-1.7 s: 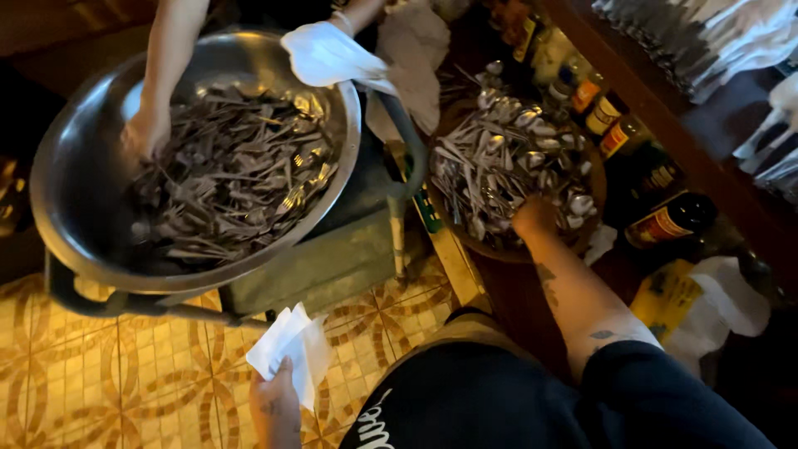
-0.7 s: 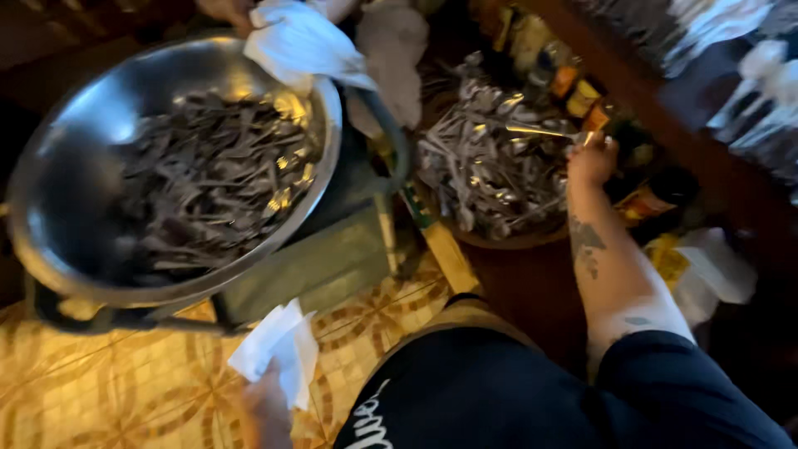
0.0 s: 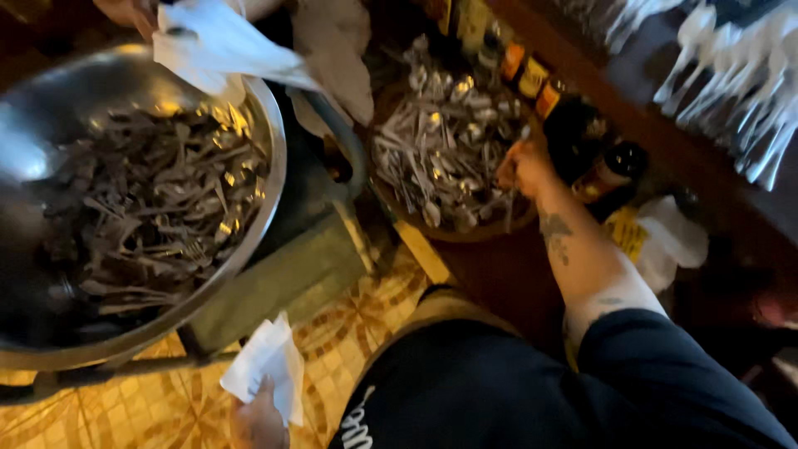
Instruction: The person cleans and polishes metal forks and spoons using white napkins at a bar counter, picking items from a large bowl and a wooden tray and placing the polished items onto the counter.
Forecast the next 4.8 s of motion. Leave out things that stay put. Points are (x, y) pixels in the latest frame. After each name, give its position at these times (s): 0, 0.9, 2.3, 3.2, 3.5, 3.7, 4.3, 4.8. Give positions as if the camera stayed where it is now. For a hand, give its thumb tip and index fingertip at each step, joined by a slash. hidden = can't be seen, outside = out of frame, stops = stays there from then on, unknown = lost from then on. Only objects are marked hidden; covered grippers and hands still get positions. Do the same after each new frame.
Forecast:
white paper napkin: (266, 367) (286, 368) (279, 383) (286, 376) (279, 378) (288, 371) (285, 367) (307, 307)
metal fork and spoon pair: (515, 181) (466, 191) hidden hidden hidden hidden hidden (442, 222)
left hand: (263, 368)/(256, 360) (290, 380)/(289, 376) (278, 390)/(279, 379) (286, 384)/(287, 368) (284, 386)/(285, 377) (284, 379)/(284, 371) (283, 368)/(285, 361) (297, 304)/(296, 290)
right hand: (503, 148)/(503, 150) (469, 208)/(469, 204) (482, 208)/(469, 192) (476, 203)/(462, 191) (492, 200)/(473, 185) (485, 203)/(471, 193) (503, 145)/(511, 144) (442, 199)/(431, 204)

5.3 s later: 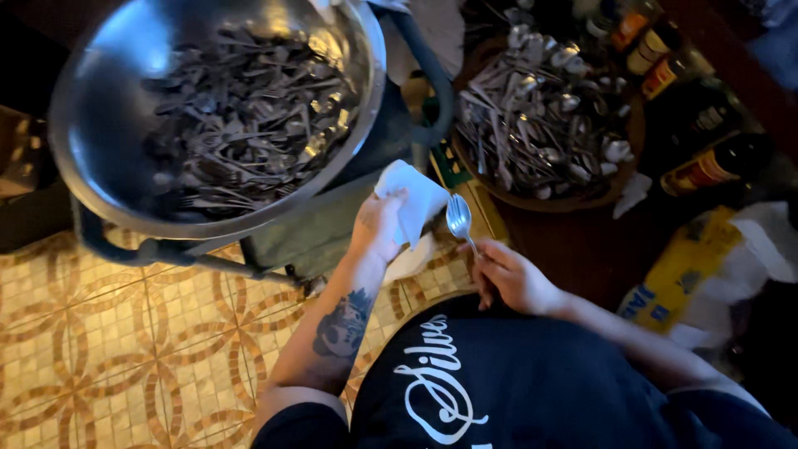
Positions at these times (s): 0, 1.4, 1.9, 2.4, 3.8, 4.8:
white paper napkin: (411, 202) (423, 202) (428, 213) (431, 230) (360, 237) (352, 243)
metal fork and spoon pair: (469, 239) hidden hidden hidden (402, 206) (392, 210)
left hand: (401, 191)/(404, 179) (428, 206)/(425, 191) (419, 218)/(417, 212) (415, 214)/(411, 194) (349, 250)/(354, 223) (358, 255)/(356, 227)
right hand: (478, 260)/(460, 253) (743, 253)/(777, 236) (776, 236)/(788, 231) (788, 246)/outside (389, 246)/(388, 237) (377, 256)/(382, 238)

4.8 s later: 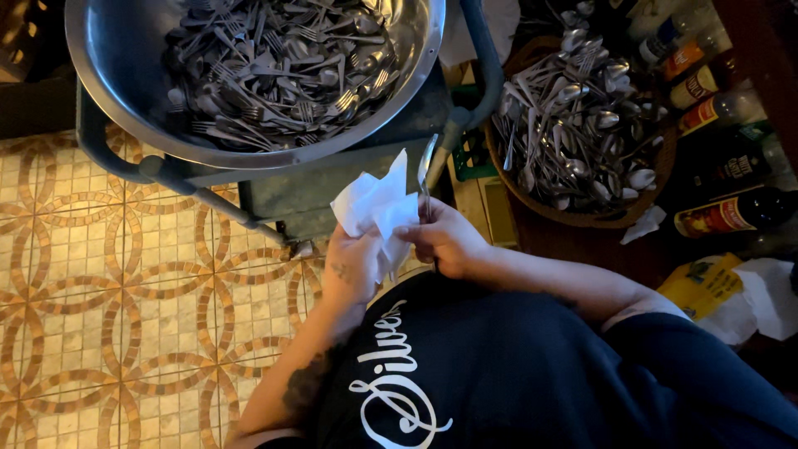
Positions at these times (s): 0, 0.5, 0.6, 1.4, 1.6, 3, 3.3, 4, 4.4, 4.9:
white paper napkin: (377, 212) (376, 216) (380, 214) (372, 230) (362, 249) (224, 260) (180, 280) (275, 246) (320, 254) (353, 220)
metal fork and spoon pair: (424, 187) (433, 183) (408, 189) (408, 194) (413, 198) (390, 224) (373, 234) (361, 256) (360, 254) (367, 247)
left hand: (381, 225)/(383, 197) (379, 221)/(348, 181) (375, 228)/(338, 185) (374, 238)/(353, 204) (327, 232)/(310, 206) (190, 274)/(145, 249) (181, 288)/(158, 264) (278, 258)/(264, 229) (288, 245)/(314, 229) (341, 226)/(352, 202)
right hand: (401, 230)/(407, 214) (399, 228)/(420, 217) (394, 234)/(406, 219) (397, 228)/(401, 227) (401, 221)/(404, 224) (401, 243)/(384, 231) (391, 250)/(373, 236) (385, 270)/(357, 255) (389, 268)/(362, 263) (378, 268)/(369, 263)

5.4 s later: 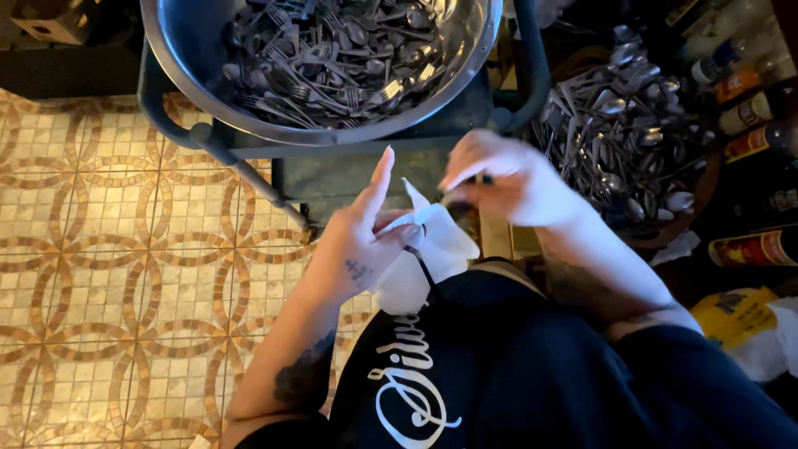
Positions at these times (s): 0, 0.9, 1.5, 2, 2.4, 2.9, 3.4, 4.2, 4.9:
white paper napkin: (425, 249) (425, 257) (437, 251) (446, 247) (448, 252) (470, 240) (454, 238) (457, 260) (473, 243)
metal fork and spoon pair: (418, 257) (426, 263) (431, 263) (441, 255) (446, 253) (467, 245) (465, 243) (472, 252) (468, 245)
left hand: (411, 228)/(381, 150) (427, 235)/(410, 152) (433, 240)/(425, 154) (445, 229)/(434, 147) (450, 226)/(433, 143) (468, 216)/(467, 130) (462, 205)/(451, 121) (472, 228)/(470, 137) (474, 219)/(479, 218)
right hand: (443, 207)/(436, 192) (458, 223)/(464, 216) (494, 211)/(496, 214) (481, 198)/(481, 174) (465, 241)/(470, 217) (516, 212)/(509, 184) (485, 228)/(481, 222) (481, 221)/(496, 215) (477, 201)/(482, 199)

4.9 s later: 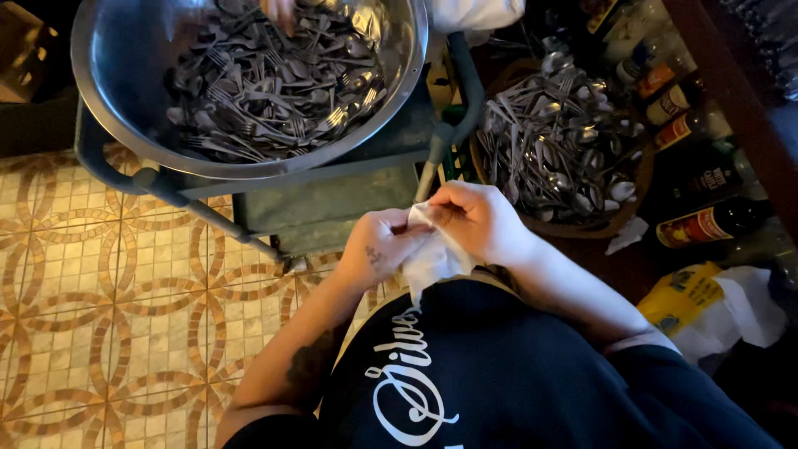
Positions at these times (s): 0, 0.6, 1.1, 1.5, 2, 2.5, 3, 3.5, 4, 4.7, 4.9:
white paper napkin: (430, 252) (404, 253) (391, 257) (380, 258) (356, 228) (377, 236) (395, 240) (412, 243) (486, 194) (578, 165) (568, 156)
metal fork and spoon pair: (426, 254) (404, 258) (395, 260) (387, 263) (384, 232) (401, 239) (426, 261) (445, 256) (519, 220) (605, 208) (592, 193)
left hand: (428, 229)/(434, 227) (400, 237)/(404, 246) (390, 231)/(398, 241) (379, 242)/(387, 245) (341, 213)/(339, 184) (372, 227)/(383, 201) (406, 258)/(413, 245) (437, 254)/(435, 249) (513, 218)/(511, 215) (614, 196)/(608, 196) (598, 184)/(598, 182)
right hand: (427, 212)/(432, 210) (410, 242)/(412, 235) (410, 267)/(401, 250) (403, 288)/(385, 270) (402, 249)/(410, 261) (426, 246)/(424, 259) (457, 266)/(468, 297) (481, 267)/(486, 290) (530, 251)/(524, 253) (629, 210)/(608, 239) (602, 218)/(595, 230)

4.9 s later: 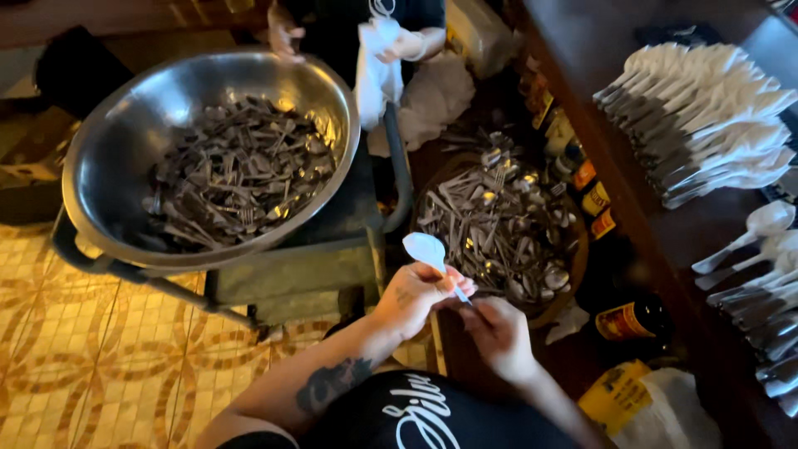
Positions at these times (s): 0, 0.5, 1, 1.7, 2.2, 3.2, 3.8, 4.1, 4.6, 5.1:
white paper napkin: (426, 252) (425, 237) (409, 246) (405, 245) (388, 251) (355, 244) (391, 254) (434, 244) (475, 262) (493, 273)
metal fork and spoon pair: (455, 287) (449, 285) (428, 289) (426, 293) (409, 292) (381, 283) (420, 290) (447, 275) (477, 296) (492, 297)
left hand: (452, 280)/(456, 278) (443, 272)/(448, 272) (428, 286)/(431, 283) (425, 283)/(429, 287) (409, 285)/(412, 289) (399, 277)/(406, 280) (435, 289)/(436, 301) (464, 276)/(471, 285) (502, 294)/(514, 312) (508, 308)/(529, 324)
right hand: (467, 311)/(468, 322) (465, 302)/(450, 319) (448, 325)/(441, 342) (448, 318)/(437, 339) (428, 318)/(422, 340) (400, 299)/(395, 323) (422, 310)/(415, 314) (452, 301)/(461, 281) (476, 313)/(474, 292) (503, 316)/(492, 300)

